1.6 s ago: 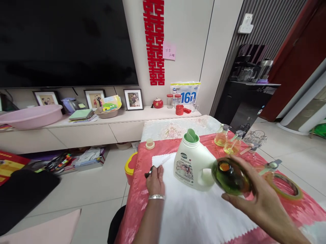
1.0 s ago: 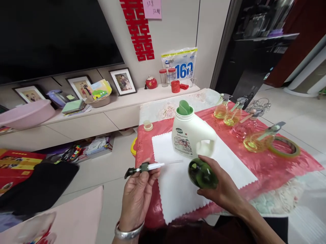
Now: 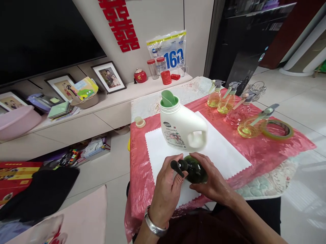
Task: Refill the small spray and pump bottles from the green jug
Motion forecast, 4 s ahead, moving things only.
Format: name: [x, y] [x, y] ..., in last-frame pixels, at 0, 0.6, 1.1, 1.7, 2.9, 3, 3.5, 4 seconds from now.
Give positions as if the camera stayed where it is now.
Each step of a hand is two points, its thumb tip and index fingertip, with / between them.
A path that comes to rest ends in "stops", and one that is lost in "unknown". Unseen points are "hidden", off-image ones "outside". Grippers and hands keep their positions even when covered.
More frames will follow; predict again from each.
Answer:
black pump head with tube: [180, 167] [187, 163] [187, 160] stops
left hand: [184, 169]/[184, 156] [191, 168]/[185, 159] [189, 166]/[186, 158] [193, 169]/[187, 157] [197, 169]/[189, 158] [196, 168]/[190, 158] [197, 168]/[190, 158] [197, 169]/[184, 152]

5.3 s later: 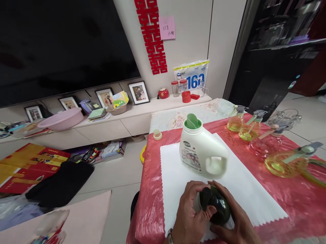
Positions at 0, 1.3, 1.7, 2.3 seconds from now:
green round pump bottle: [218, 207] [160, 120] [162, 123] [163, 121]
black pump head with tube: [205, 198] [154, 110] [159, 114] [160, 113]
left hand: [218, 209]/[212, 191] [159, 113]/[155, 112] [160, 117]/[158, 117] [169, 151]/[170, 148]

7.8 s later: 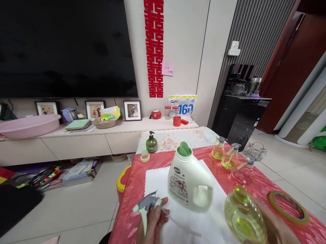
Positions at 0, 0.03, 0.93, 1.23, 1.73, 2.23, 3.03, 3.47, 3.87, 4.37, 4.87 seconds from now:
ribbed clear yellow spray bottle: hidden hidden [210, 148] [208, 146] [204, 144] [205, 142] [205, 141] [205, 140] [204, 140] [203, 138] [200, 137]
grey and pale green spray trigger head: [148, 204] [149, 206] [150, 212] stops
left hand: [160, 205]/[159, 200] [161, 207]/[160, 202] [162, 216]/[160, 211] stops

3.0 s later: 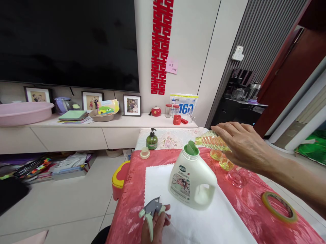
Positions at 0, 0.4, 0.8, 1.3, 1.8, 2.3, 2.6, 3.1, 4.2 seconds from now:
ribbed clear yellow spray bottle: [213, 141] [213, 140] [212, 140] [211, 139] [209, 137] [209, 134] [209, 135] [233, 189] outside
grey and pale green spray trigger head: [152, 207] [152, 208] [152, 208] [152, 207] [152, 208] [152, 207] [152, 208] [150, 208] [158, 215]
left hand: [164, 212]/[163, 207] [163, 212]/[163, 208] [164, 212]/[163, 207] [163, 212]/[162, 207] [163, 212]/[163, 207] [163, 212]/[162, 207] [164, 211]/[163, 207] [163, 209]/[161, 206] [173, 222]/[169, 212]
right hand: [225, 144]/[214, 130] [225, 143]/[213, 129] [229, 142]/[212, 129] [228, 139]/[210, 129] [224, 135]/[206, 128] [223, 132]/[203, 128] [221, 136]/[205, 131] [231, 202]/[224, 169] outside/[202, 221]

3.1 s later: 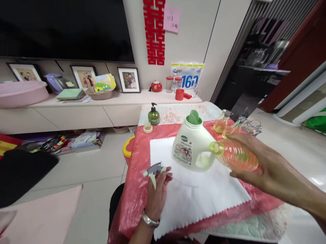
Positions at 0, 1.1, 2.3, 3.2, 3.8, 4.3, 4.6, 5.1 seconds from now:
ribbed clear yellow spray bottle: [235, 155] [200, 196] [199, 205] [191, 198] [190, 198] [191, 199] [193, 203] [194, 202]
grey and pale green spray trigger head: [154, 171] [161, 176] [167, 183] [156, 176] [156, 177] [155, 177] [157, 177] [158, 176]
left hand: [166, 172]/[165, 170] [175, 181]/[171, 174] [182, 190]/[179, 180] [170, 181]/[165, 173] [171, 183]/[165, 174] [169, 182]/[164, 173] [171, 183]/[166, 174] [172, 184]/[166, 174]
right hand: [231, 166]/[228, 137] [204, 207]/[200, 180] [206, 214]/[196, 189] [203, 214]/[204, 182] [204, 212]/[201, 180] [204, 218]/[202, 182] [210, 210]/[200, 183] [206, 217]/[204, 182]

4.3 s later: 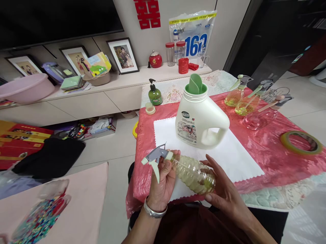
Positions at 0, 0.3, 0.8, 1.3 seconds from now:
right hand: [209, 192]/[209, 159] [215, 185]/[206, 159] [211, 190]/[211, 158] [216, 186]/[208, 159]

